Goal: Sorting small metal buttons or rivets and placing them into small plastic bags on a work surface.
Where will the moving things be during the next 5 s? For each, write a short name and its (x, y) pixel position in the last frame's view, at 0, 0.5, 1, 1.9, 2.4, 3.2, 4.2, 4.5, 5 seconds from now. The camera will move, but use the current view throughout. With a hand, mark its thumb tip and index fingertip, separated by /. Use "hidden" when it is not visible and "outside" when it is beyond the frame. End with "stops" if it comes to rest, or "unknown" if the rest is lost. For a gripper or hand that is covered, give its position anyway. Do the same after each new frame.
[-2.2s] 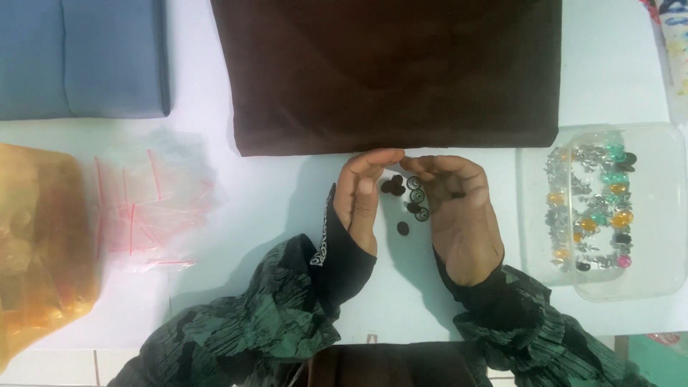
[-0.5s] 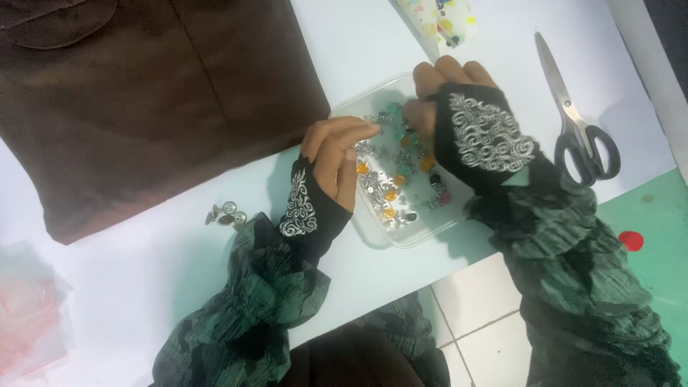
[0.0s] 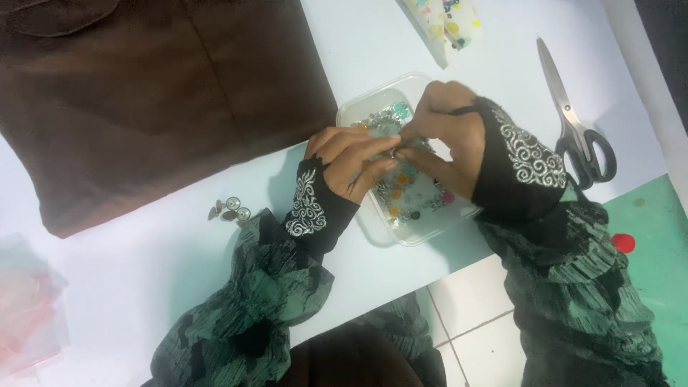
left hand: (393, 160)/(396, 144) (378, 150)/(393, 144) (334, 147)/(341, 142) (220, 249)/(217, 225) (387, 263)/(401, 243) (401, 249)/(405, 243) (401, 249)/(405, 239) (395, 245)/(404, 238) (396, 250)/(404, 242)
right hand: (399, 150)/(403, 144) (435, 133)/(432, 126) (444, 148)/(438, 145) (362, 213)/(359, 208) (432, 249)/(396, 214) (399, 175)/(400, 191) (449, 173)/(431, 156) (435, 185)/(421, 170) (439, 190)/(430, 185)

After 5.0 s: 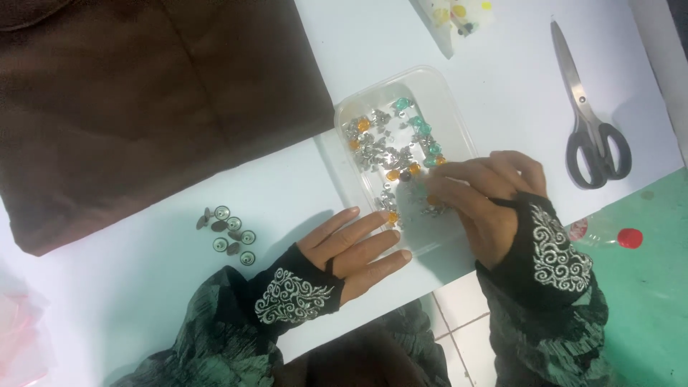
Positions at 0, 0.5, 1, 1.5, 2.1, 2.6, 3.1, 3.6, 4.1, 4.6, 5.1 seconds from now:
bunch of dark metal buttons: (228, 234) (228, 234) (216, 246) (188, 237) (203, 230) (221, 227) (213, 233) (229, 232) (223, 227) (208, 235) (217, 241)
left hand: (397, 258)/(405, 252) (379, 266)/(403, 262) (215, 306)/(175, 219) (184, 255)/(183, 215) (173, 248)/(188, 224) (209, 255)/(208, 245) (187, 240)/(184, 230) (224, 254)/(220, 232) (214, 251)/(207, 249) (179, 243)/(178, 222) (218, 268)/(198, 214)
right hand: (443, 192)/(433, 188) (425, 219)/(421, 210) (242, 276)/(213, 243) (205, 234)/(191, 232) (217, 221)/(198, 217) (230, 220)/(221, 219) (232, 210)/(224, 208) (231, 228)/(236, 219) (231, 210)/(227, 206) (238, 228)/(230, 222) (240, 217)/(234, 209)

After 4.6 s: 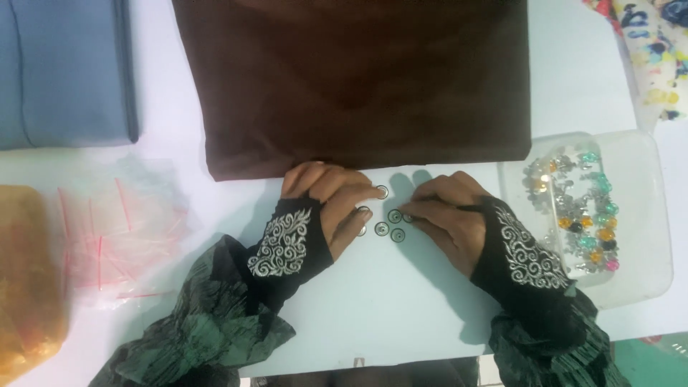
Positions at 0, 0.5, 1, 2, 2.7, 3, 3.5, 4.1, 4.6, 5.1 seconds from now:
bunch of dark metal buttons: (387, 218) (391, 226) (387, 229) (369, 224) (377, 223) (368, 222) (382, 214) (389, 218) stops
left hand: (372, 217)/(377, 197) (390, 253)/(401, 198) (386, 248)/(400, 199) (357, 210)/(363, 207) (347, 211)/(356, 201) (328, 243)/(336, 195) (350, 242)/(355, 210) (406, 245)/(407, 192) (402, 242)/(398, 206) (396, 246)/(397, 200)
right hand: (417, 222)/(409, 213) (422, 213)/(417, 203) (398, 233)/(402, 218) (390, 215)/(382, 207) (410, 219)/(409, 202) (403, 231)/(412, 191) (428, 216)/(416, 189) (409, 213)/(407, 205) (415, 208)/(413, 204) (417, 214)/(412, 202)

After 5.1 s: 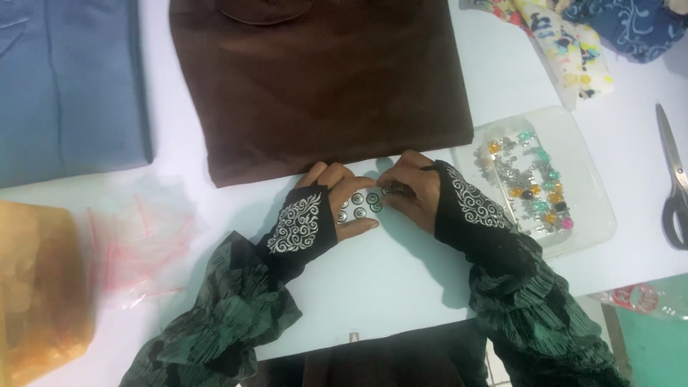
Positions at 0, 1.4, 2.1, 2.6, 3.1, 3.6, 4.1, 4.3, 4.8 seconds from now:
bunch of dark metal buttons: (365, 202) (348, 209) (338, 210) (335, 209) (325, 208) (326, 204) (376, 191) (377, 190) (371, 193)
left hand: (373, 224)/(370, 185) (347, 241)/(349, 191) (329, 217)/(327, 216) (326, 209)/(324, 202) (325, 241)/(329, 190) (326, 220)/(332, 191) (353, 216)/(357, 195) (358, 212)/(360, 184) (358, 212)/(359, 187)
right hand: (388, 196)/(383, 188) (372, 215)/(372, 198) (368, 217)/(364, 206) (363, 214)/(359, 211) (365, 211)/(358, 203) (358, 215)/(352, 215) (391, 202)/(388, 168) (402, 195)/(388, 168) (388, 198)/(376, 177)

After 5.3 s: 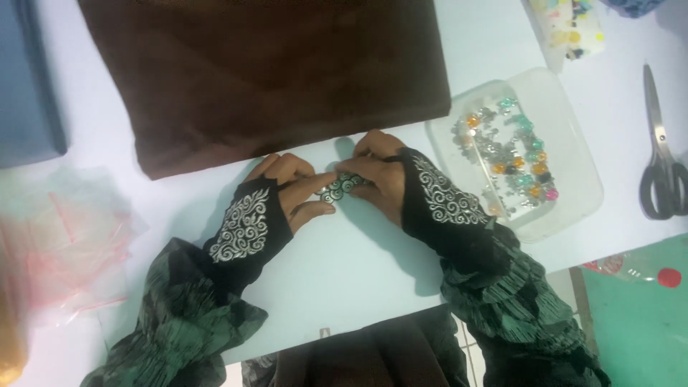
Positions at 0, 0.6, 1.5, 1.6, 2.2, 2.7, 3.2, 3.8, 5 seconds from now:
small clear zip bag: hidden hidden hidden hidden hidden hidden (61, 333) (83, 306) (294, 187)
left hand: (330, 206)/(332, 178) (325, 210)/(327, 171) (307, 209)/(289, 147) (305, 208)/(286, 148) (302, 235)/(274, 183) (53, 342)/outside (45, 341)/outside (76, 293)/(2, 282) (297, 185)/(284, 182)
right hand: (355, 189)/(347, 171) (348, 191)/(343, 165) (372, 150)/(364, 115) (370, 154)/(361, 121) (359, 167)/(350, 135) (141, 330)/(82, 325) (70, 327)/(67, 322) (103, 260)/(100, 244) (309, 200)/(300, 184)

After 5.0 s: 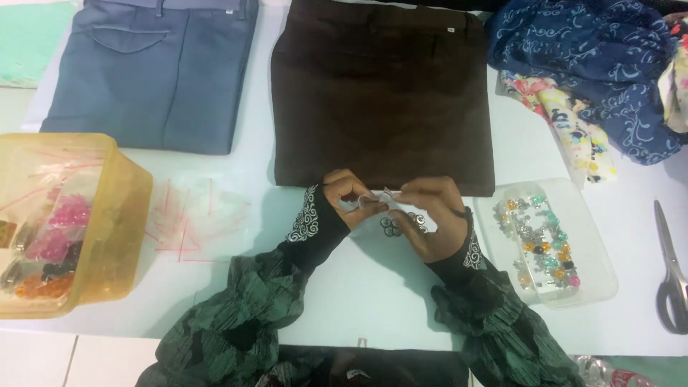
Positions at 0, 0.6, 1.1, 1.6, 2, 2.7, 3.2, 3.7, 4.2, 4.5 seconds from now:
small clear zip bag: (382, 202) (375, 206) (373, 211) (367, 208) (362, 203) (364, 208) (365, 210) (377, 218) (368, 212) (370, 212)
left hand: (380, 205)/(370, 202) (383, 215)/(378, 179) (389, 223)/(385, 187) (380, 227)/(386, 193) (387, 208)/(384, 193) (387, 215)/(386, 198) (389, 218)/(387, 198) (396, 224)/(394, 205) stops
right hand: (393, 209)/(394, 194) (383, 225)/(386, 217) (384, 223)/(378, 213) (375, 233)/(363, 216) (412, 203)/(405, 194) (422, 218)/(414, 212) (419, 207)/(413, 205) (408, 206)/(403, 199) (411, 217)/(404, 211) (408, 212)/(404, 206)

